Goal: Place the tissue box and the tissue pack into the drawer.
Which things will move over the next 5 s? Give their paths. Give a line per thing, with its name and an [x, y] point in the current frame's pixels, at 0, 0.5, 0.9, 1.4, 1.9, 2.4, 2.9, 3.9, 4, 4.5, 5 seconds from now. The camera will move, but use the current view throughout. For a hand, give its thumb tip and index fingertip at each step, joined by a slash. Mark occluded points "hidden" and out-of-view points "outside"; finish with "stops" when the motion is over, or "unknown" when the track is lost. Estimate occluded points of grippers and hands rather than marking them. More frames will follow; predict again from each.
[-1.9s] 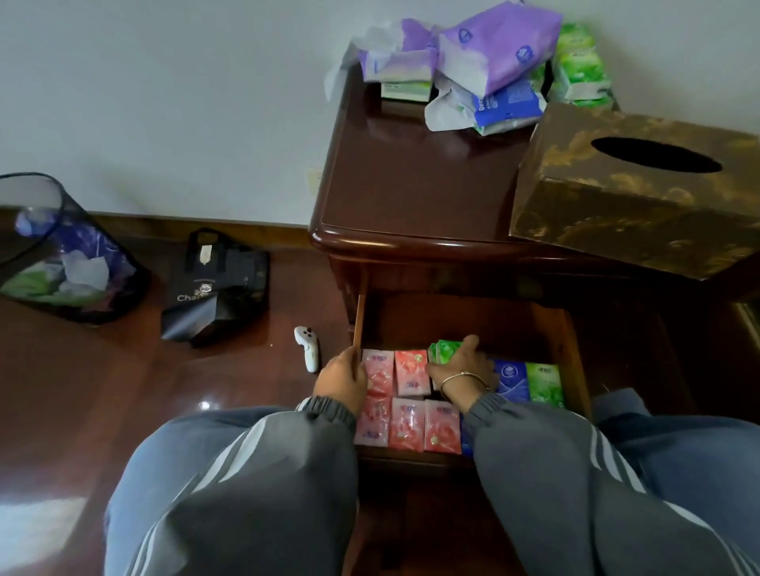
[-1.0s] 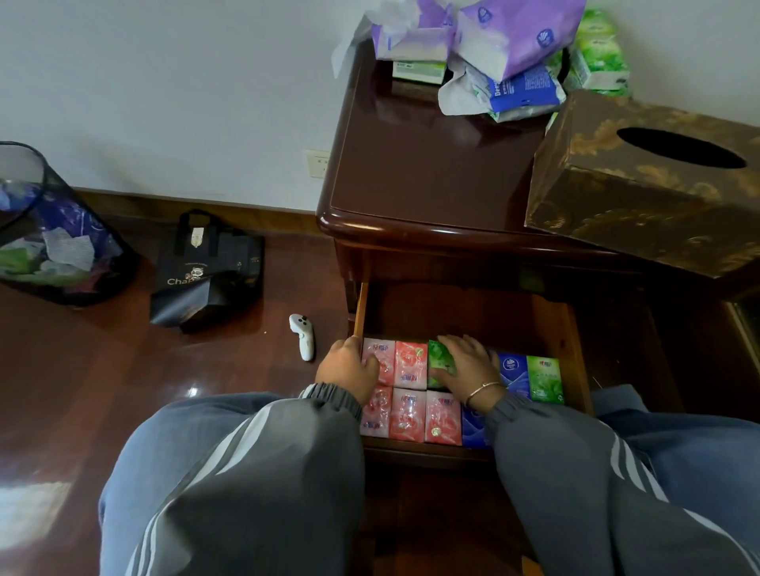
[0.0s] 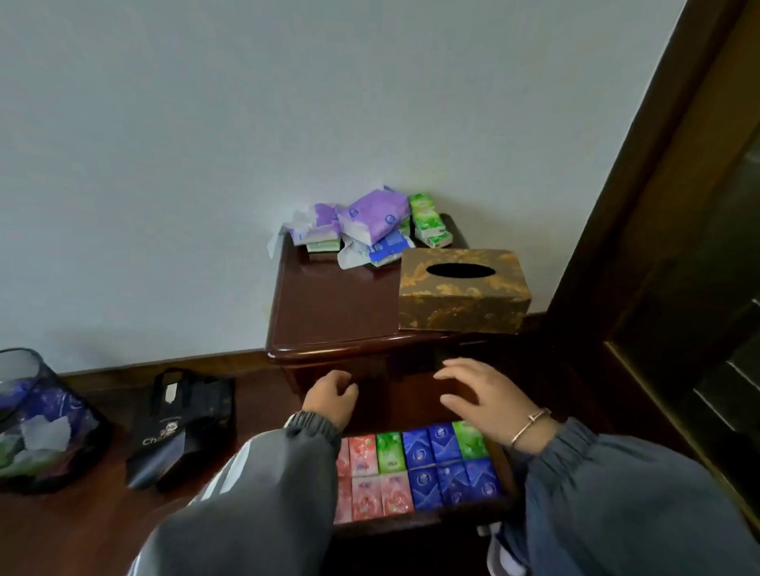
brown and gold tissue box: [463, 289] [463, 289] [448, 282] [452, 280] [455, 281] [460, 283] [418, 424] [375, 419] [374, 421] [373, 415] [375, 405]
purple soft tissue pack: [374, 215] [374, 215] [374, 215] [379, 202] [335, 190] [251, 335] [239, 408] stops
left hand: [353, 385]/[347, 376] [343, 282]/[333, 263] [367, 227]/[354, 209] [372, 216]/[373, 209] [323, 214]/[318, 194] [233, 379]/[229, 350] [237, 456]/[224, 433] [233, 437]/[217, 423] stops
right hand: [441, 397]/[432, 374] [430, 291]/[443, 244] [424, 284]/[436, 246] [426, 283]/[439, 244] [432, 291]/[440, 265] [471, 307]/[463, 268] [451, 454]/[421, 401] [385, 442]/[376, 410] [393, 435]/[389, 408] [409, 413]/[416, 442] [411, 393]/[418, 406]

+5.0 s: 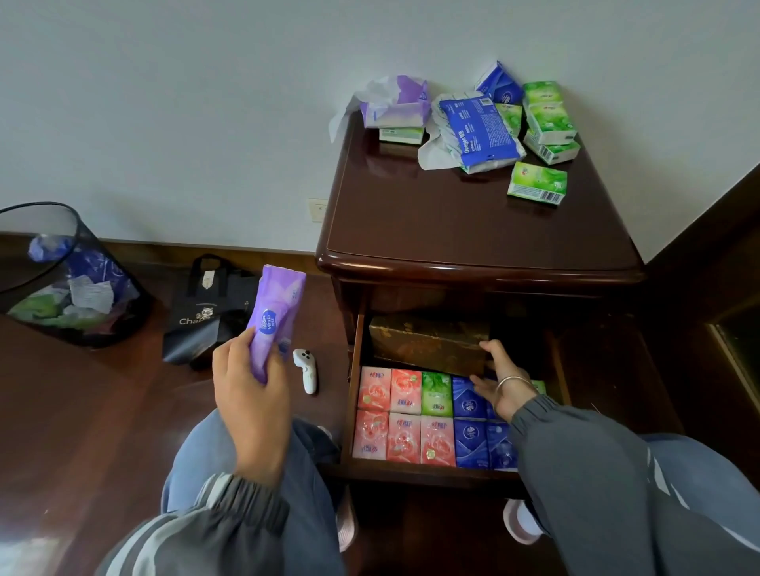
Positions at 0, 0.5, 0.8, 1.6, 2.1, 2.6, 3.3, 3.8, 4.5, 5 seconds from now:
purple soft tissue pack: [274, 317] [278, 315] [280, 314] [284, 315] [443, 385] [541, 367] [527, 351] [512, 347] [507, 353] [507, 353]
left hand: [271, 349]/[258, 328] [278, 343]/[260, 324] [281, 341]/[263, 322] [282, 353]/[269, 331] [422, 426]/[446, 401] [372, 405]/[340, 383] [379, 416]/[360, 401] [381, 416]/[359, 399] [363, 344]/[343, 316] [331, 325]/[333, 291]
right hand: [477, 341]/[480, 356] [488, 365]/[488, 366] [448, 377]/[446, 348] [425, 372]/[406, 340] [480, 389]/[478, 384] [567, 398]/[577, 389] [510, 371]/[513, 370] [510, 388]/[505, 380] [579, 327]/[618, 306] [619, 350]/[617, 312]

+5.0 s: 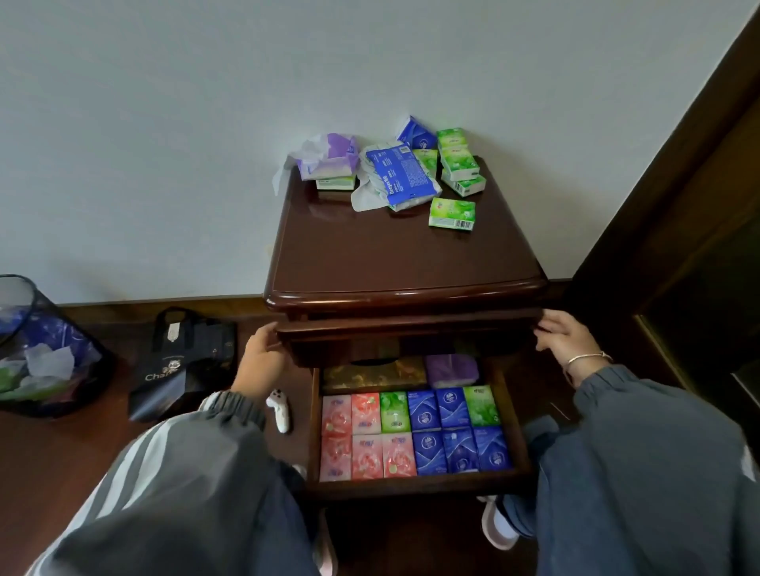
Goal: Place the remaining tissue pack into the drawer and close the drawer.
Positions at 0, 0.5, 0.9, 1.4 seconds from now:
wooden drawer: [410, 329] [414, 364] [422, 395] [429, 397]
left hand: [284, 359]/[284, 327] [367, 419]/[363, 391] [370, 441]/[349, 472] [366, 310]/[368, 305]
right hand: [537, 347]/[534, 314] [474, 424]/[476, 383] [500, 480]/[489, 463] [522, 257]/[530, 239]

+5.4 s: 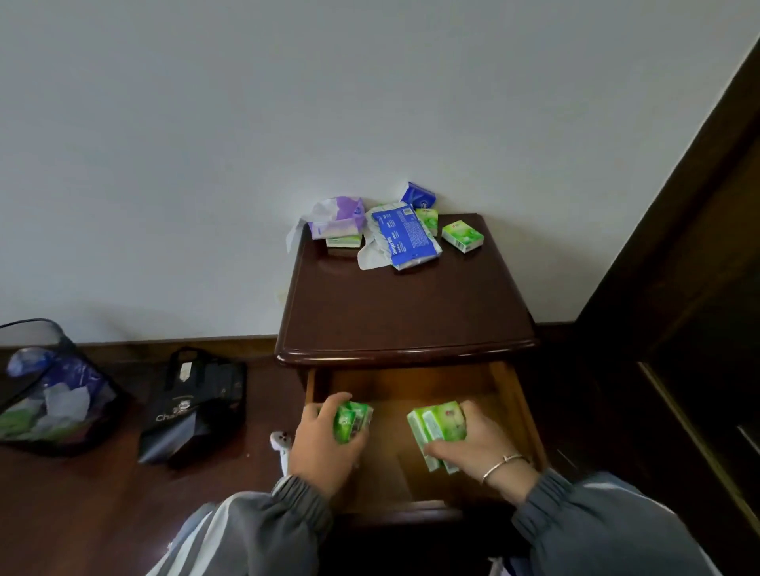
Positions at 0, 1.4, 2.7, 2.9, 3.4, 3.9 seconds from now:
stack of green pocket tissue packs: [351, 420] [370, 462] [327, 478] [328, 478] [337, 487] [335, 488]
stack of green pocket tissue packs: [438, 430] [417, 468] [362, 481] [363, 480] [362, 483] [364, 486]
left hand: [366, 426]/[352, 393] [389, 463]/[363, 430] [311, 463]/[299, 423] [311, 464]/[300, 423] [328, 471]/[344, 447] [326, 449]/[350, 414]
right hand: [424, 448]/[448, 427] [410, 477]/[422, 434] [370, 479]/[381, 476] [372, 481]/[378, 479] [369, 477]/[367, 437] [386, 437]/[385, 407]

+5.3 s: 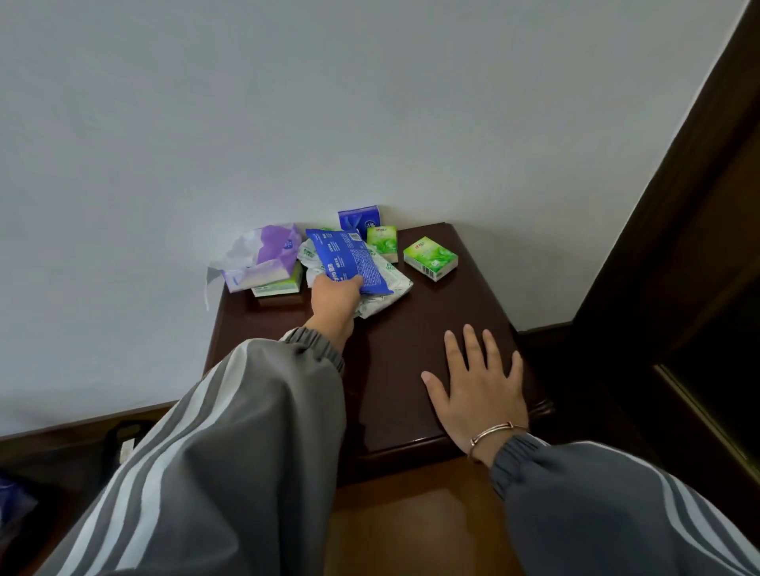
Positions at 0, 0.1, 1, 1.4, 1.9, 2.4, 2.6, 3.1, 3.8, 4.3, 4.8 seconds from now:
blue wet wipes pack: [348, 261] [344, 265] outside outside outside outside outside outside outside stops
white and green soft tissue pack: [370, 285] [368, 292] outside outside outside [322, 565] [324, 568] outside outside outside [318, 544]
left hand: [362, 279]/[346, 276] [351, 281]/[342, 275] outside outside outside outside [327, 571]/outside outside outside outside outside/[261, 543]
right hand: [427, 370]/[450, 330] [427, 369]/[450, 330] outside/[440, 545] outside outside outside outside outside outside outside outside

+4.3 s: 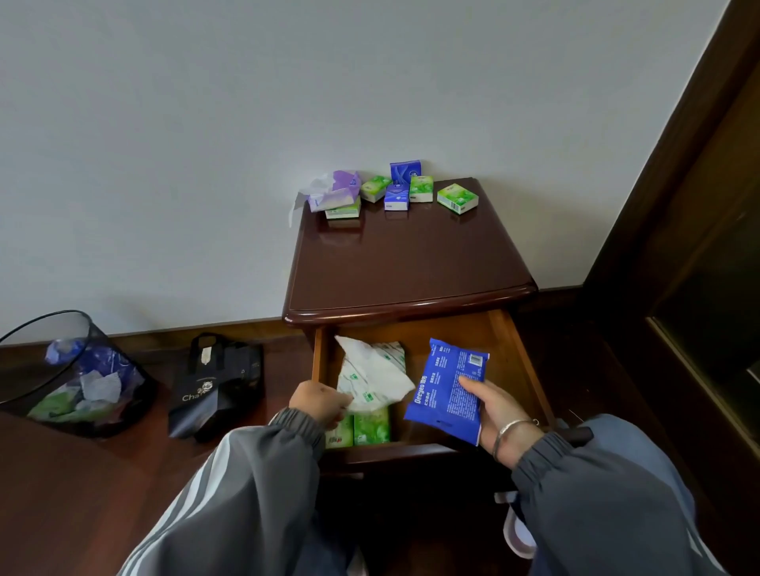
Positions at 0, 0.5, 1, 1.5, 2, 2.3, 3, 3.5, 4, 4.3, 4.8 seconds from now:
blue wet wipes pack: [449, 390] [448, 391] [448, 392] [404, 363] [363, 353] [359, 363] [359, 371] stops
white and green soft tissue pack: [373, 374] [368, 359] [362, 359] [386, 371] stops
purple pack with protruding white tissue: [334, 191] [334, 191] [334, 191] [334, 191] [334, 191] [334, 191] [334, 191] [332, 189] [331, 176] [345, 254] [340, 274]
left hand: [349, 399]/[340, 409] [346, 364]/[334, 349] [378, 379]/[363, 397] [320, 382]/[320, 378] [317, 382]/[317, 371] [316, 382]/[316, 370] [274, 281]/[270, 275] [317, 194]/[308, 216] [309, 191]/[309, 185] [308, 259]/[317, 257] [335, 182]/[322, 167]
right hand: [453, 379]/[447, 373] [452, 379]/[448, 376] [452, 380]/[447, 376] [412, 358]/[409, 354] [370, 346]/[380, 338] [369, 377]/[378, 355] [468, 257]/[477, 244] [424, 253]/[438, 234] [424, 253]/[437, 232] [424, 252]/[437, 233] [442, 223]/[454, 204]

